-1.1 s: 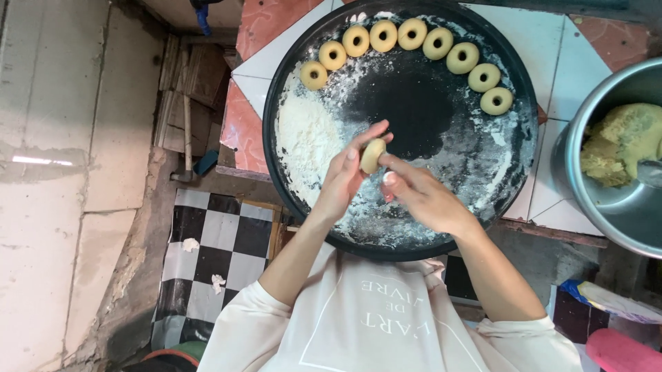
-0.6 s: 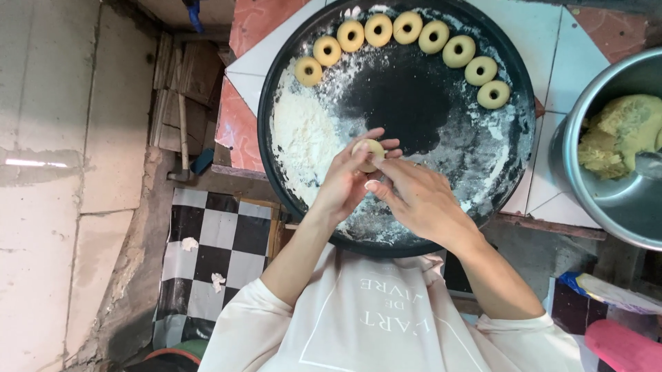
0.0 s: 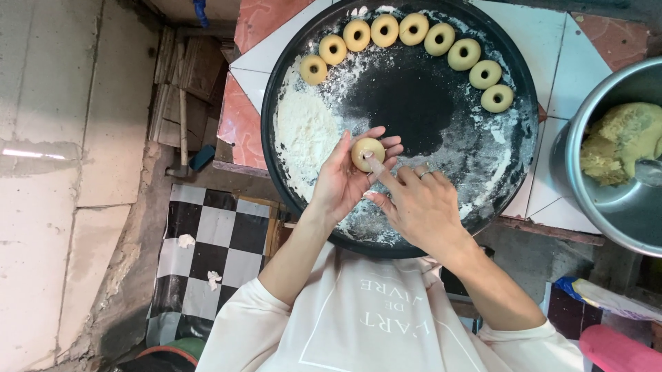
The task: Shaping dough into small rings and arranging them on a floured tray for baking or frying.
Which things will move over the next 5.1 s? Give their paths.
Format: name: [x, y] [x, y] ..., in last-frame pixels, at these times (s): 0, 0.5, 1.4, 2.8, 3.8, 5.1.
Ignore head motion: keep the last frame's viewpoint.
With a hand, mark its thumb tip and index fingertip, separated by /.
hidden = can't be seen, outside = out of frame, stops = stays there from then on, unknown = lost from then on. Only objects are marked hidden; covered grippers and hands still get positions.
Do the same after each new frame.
small yellow dough ring: [367, 155] [374, 155] [390, 156] [357, 169] [365, 175] [396, 172]
left hand: [346, 132]/[383, 128] [363, 143]/[387, 123] [398, 185]/[392, 131] [332, 133]/[382, 123] [358, 145]/[400, 133] [415, 200]/[409, 144]
right hand: [367, 193]/[378, 171] [391, 177]/[372, 162] [440, 147]/[375, 160] [393, 198]/[388, 173] [368, 206]/[368, 183] [428, 189]/[393, 177]

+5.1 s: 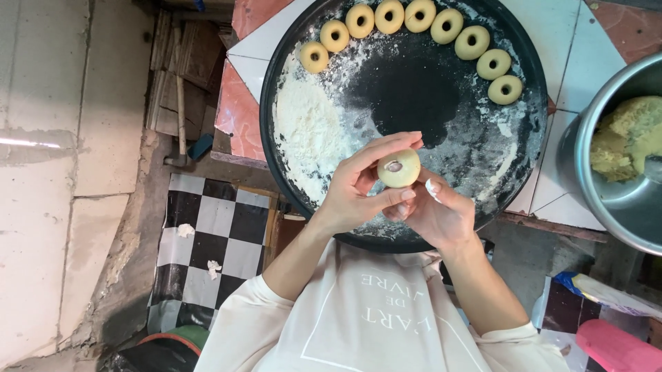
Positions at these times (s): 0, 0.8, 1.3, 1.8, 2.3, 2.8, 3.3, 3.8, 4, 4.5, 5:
small yellow dough ring: [398, 167] [398, 170] [403, 162] [401, 154] [484, 139] [421, 138] [369, 132] [366, 156] [369, 160] [384, 151] [401, 158]
left hand: [418, 198]/[414, 139] [419, 196]/[416, 142] [388, 161]/[391, 151] [543, 158]/[555, 148] [496, 129]/[491, 139] [429, 151]/[438, 111] [348, 108]/[372, 112] [350, 114]/[401, 106] [358, 119]/[408, 114] [375, 128]/[401, 136] [409, 181]/[412, 133]
right hand: [431, 185]/[395, 173] [436, 187]/[410, 190] [437, 181]/[406, 183] [438, 184]/[420, 182] [475, 169]/[472, 145] [438, 147]/[408, 154] [426, 162]/[415, 139] [379, 195]/[373, 166] [376, 188]/[369, 157] [402, 182]/[380, 160] [435, 164]/[386, 153]

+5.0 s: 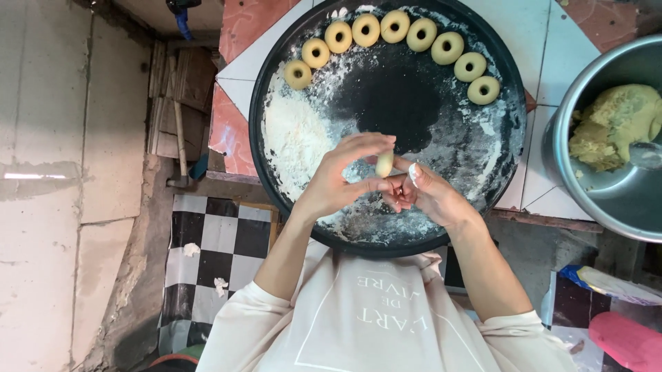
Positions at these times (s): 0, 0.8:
left hand: [393, 184]/[392, 138] [372, 148]/[381, 129]
right hand: [416, 166]/[372, 158] [387, 161]/[368, 178]

